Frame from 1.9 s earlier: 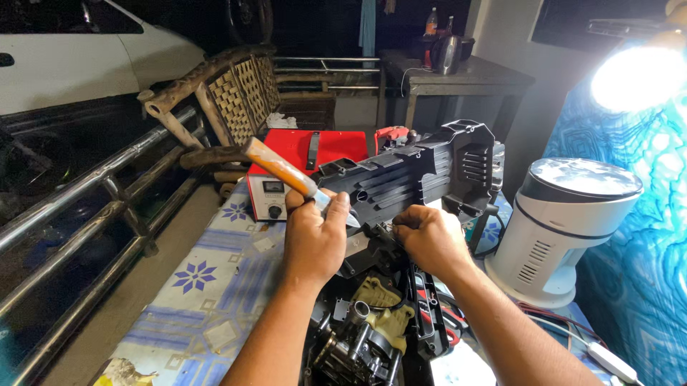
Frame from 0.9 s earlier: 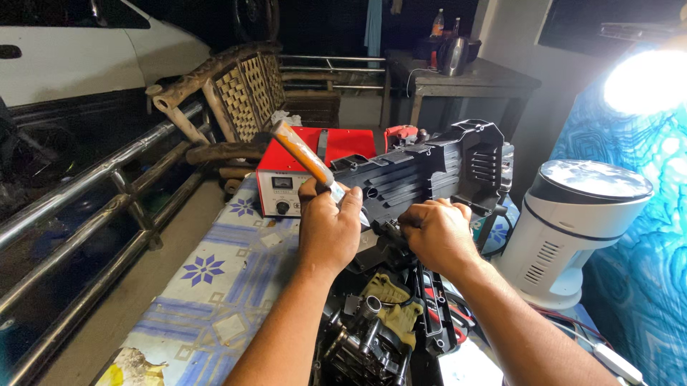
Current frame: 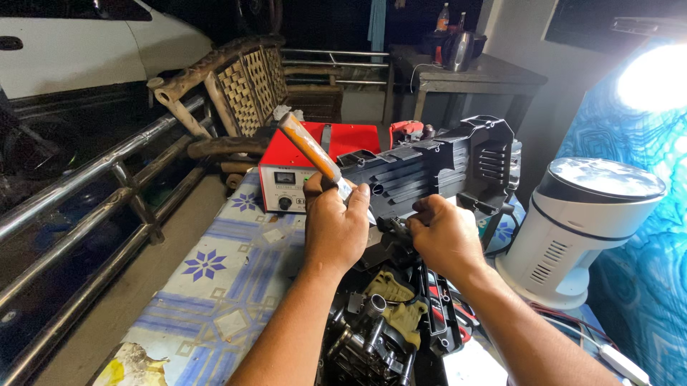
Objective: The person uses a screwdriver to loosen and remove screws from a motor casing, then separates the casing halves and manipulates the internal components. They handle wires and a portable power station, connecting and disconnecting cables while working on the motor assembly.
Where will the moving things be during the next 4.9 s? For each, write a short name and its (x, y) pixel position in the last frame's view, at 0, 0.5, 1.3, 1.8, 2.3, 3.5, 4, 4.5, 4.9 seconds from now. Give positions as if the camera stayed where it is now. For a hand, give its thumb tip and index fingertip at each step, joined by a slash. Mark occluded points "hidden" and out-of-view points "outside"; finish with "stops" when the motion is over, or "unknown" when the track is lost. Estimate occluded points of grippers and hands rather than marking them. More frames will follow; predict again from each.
knife with orange wooden handle: (323, 164) (330, 164) (332, 167) (327, 168) (328, 166) (325, 165) (333, 167) (331, 168) (336, 168)
right hand: (412, 224)/(417, 209) (410, 224)/(420, 216) (415, 231)/(420, 223) (411, 230)/(413, 226) (410, 224)/(412, 220) (405, 234)/(410, 224) (405, 229)/(409, 225) (405, 229)/(410, 227) (409, 232)/(413, 207)

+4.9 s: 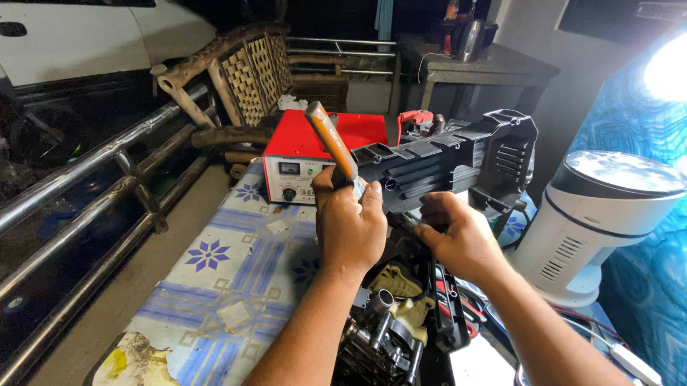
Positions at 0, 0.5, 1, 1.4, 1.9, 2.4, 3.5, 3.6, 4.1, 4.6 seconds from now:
knife with orange wooden handle: (342, 159) (341, 161) (316, 160) (275, 185) (300, 196) (309, 188) hidden hidden hidden (326, 153)
black plastic casing half: (445, 167) (444, 168) (440, 180) (429, 181) (432, 179) (418, 177) (429, 174) (432, 173) (427, 163) (440, 199)
left hand: (378, 184)/(371, 194) (379, 185)/(372, 198) (359, 185)/(359, 198) (322, 192)/(330, 204) (341, 203)/(355, 225) (322, 214)/(325, 224) (347, 227)/(341, 235) (351, 218)/(342, 220) (333, 208)/(323, 198) (342, 239)/(311, 171)
right hand: (416, 225)/(421, 200) (417, 232)/(419, 216) (488, 222)/(489, 216) (460, 255)/(455, 248) (456, 260)/(451, 252) (454, 206)/(455, 209) (458, 222)/(455, 222) (456, 218)/(447, 218) (455, 215)/(446, 214) (461, 201)/(445, 196)

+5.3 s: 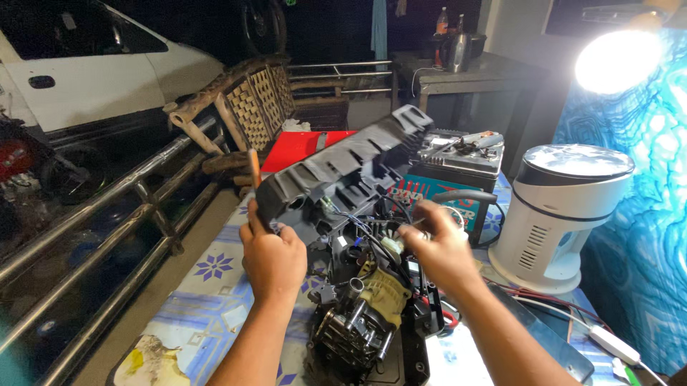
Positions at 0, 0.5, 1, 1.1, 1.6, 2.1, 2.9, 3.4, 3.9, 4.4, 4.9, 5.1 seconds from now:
knife with orange wooden handle: (255, 175) (281, 160) (256, 176) (250, 178) (263, 165) (253, 172) (248, 191) (245, 202) (345, 192) (351, 192) (334, 175) (326, 169)
black plastic casing half: (343, 172) (372, 183) (343, 186) (334, 183) (344, 174) (322, 170) (322, 183) (319, 197) (302, 207) stops
motor and pump assembly: (368, 308) (368, 308) (349, 315) (349, 314) (392, 260) (382, 233) (394, 233) (392, 236) (395, 231) (379, 222) (365, 225) (359, 228)
left hand: (280, 223)/(248, 195) (296, 218)/(266, 177) (281, 224)/(244, 190) (273, 224)/(241, 199) (286, 217)/(262, 193) (284, 223)/(262, 206) (291, 240)/(291, 244) (275, 228)/(270, 239) (370, 229)/(335, 244) (398, 245)/(347, 213) (379, 219)/(375, 200) (368, 217)/(367, 205)
right hand: (405, 230)/(417, 209) (358, 308)/(367, 278) (338, 304)/(351, 285) (340, 299)/(349, 286) (435, 225)/(422, 232) (424, 174)/(406, 181) (419, 186)/(403, 183) (422, 187)/(405, 183) (425, 190)/(404, 182) (439, 192)/(419, 185) (445, 176)/(396, 177) (441, 181)/(391, 190)

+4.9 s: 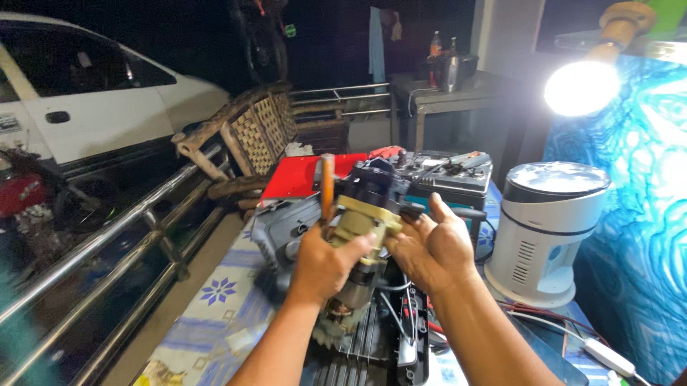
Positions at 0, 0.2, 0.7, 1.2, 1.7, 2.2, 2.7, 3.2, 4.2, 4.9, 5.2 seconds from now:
knife with orange wooden handle: (327, 195) (321, 190) (320, 198) (272, 191) (248, 187) (239, 188) (255, 185) (269, 187) (348, 226) (354, 212) (350, 217)
black plastic casing half: (295, 227) (295, 227) (295, 227) (295, 227) (351, 225) (341, 238) (331, 262) (233, 266) (286, 252) (297, 230) (291, 237)
motor and pump assembly: (360, 241) (354, 243) (345, 252) (310, 245) (295, 244) (289, 247) (298, 245) (305, 244) (347, 265) (344, 248) (342, 254)
left hand: (370, 236)/(368, 217) (360, 233)/(361, 221) (358, 241)/(349, 231) (320, 223)/(316, 218) (305, 217)/(299, 215) (300, 217)/(290, 214) (312, 220)/(301, 211) (317, 226)/(312, 219) (361, 281)/(321, 250) (357, 261)/(330, 239) (353, 267)/(327, 251)
right hand: (434, 192)/(388, 195) (431, 197)/(384, 207) (398, 211)/(375, 217) (390, 258)/(396, 243) (359, 279)/(352, 233) (366, 265)/(364, 231) (358, 237)/(385, 247) (358, 218)/(352, 218) (369, 224)/(359, 208) (374, 200)/(367, 189) (377, 225)/(376, 212)

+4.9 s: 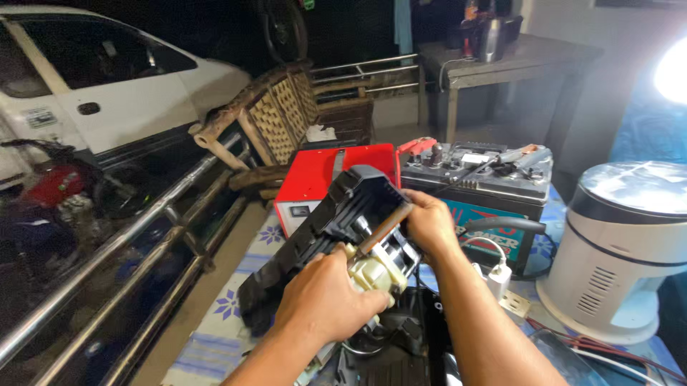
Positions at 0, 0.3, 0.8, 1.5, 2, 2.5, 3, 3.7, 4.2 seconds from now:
knife with orange wooden handle: (379, 234) (375, 240) (363, 235) (371, 241) (377, 246) (349, 263) (331, 255) (339, 279) (360, 284)
black plastic casing half: (313, 241) (307, 250) (290, 273) (290, 273) (290, 273) (290, 273) (290, 273) (292, 281) (295, 281)
motor and pump assembly: (367, 279) (365, 285) (355, 284) (365, 310) (369, 319) (369, 319) (375, 301) (403, 283) (411, 283)
left hand: (384, 299)/(349, 265) (379, 306)/(346, 279) (372, 299)/(341, 279) (369, 264)/(350, 268) (369, 273)/(354, 270) (337, 295)/(327, 290) (327, 284)/(329, 287) (341, 323)/(335, 324) (364, 314)/(349, 304)
right hand: (402, 207)/(392, 194) (405, 237)/(403, 221) (401, 340)/(403, 308) (392, 318)/(403, 282) (369, 326)/(416, 265) (359, 296)/(415, 268) (375, 277)/(406, 252) (416, 251)/(419, 211) (425, 258)/(432, 210)

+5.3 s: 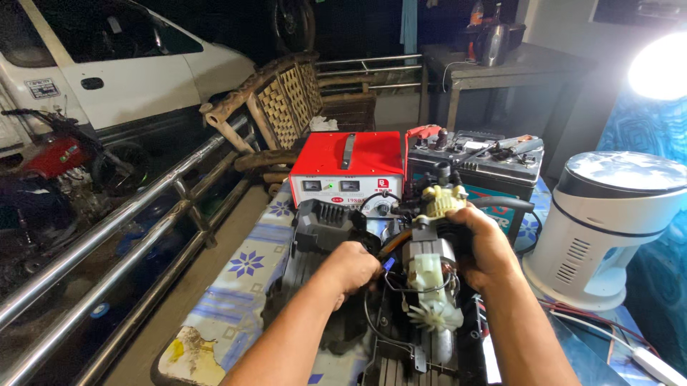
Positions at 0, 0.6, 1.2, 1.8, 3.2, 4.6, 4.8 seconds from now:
knife with orange wooden handle: (392, 244) (383, 234) (386, 242) (382, 250) (275, 208) (385, 209) (365, 196)
black plastic casing half: (320, 266) (316, 283) (312, 292) stops
motor and pump assembly: (435, 249) (437, 241) (459, 270) (449, 288) (462, 275) (435, 263) (437, 264)
black power cable: (368, 200) (358, 202) (359, 198) (351, 213) (336, 207) (274, 240) (274, 240)
left hand: (376, 271)/(374, 276) (393, 259)/(373, 264) (384, 272)/(375, 265) (385, 269)/(374, 264) (287, 196)/(297, 215) (373, 248)/(360, 245) (381, 228)/(373, 242)
right hand: (454, 214)/(442, 205) (458, 207)/(440, 180) (482, 241)/(453, 217) (478, 255)/(439, 243) (500, 244)/(462, 229) (466, 230)/(440, 220) (464, 229)/(435, 224)

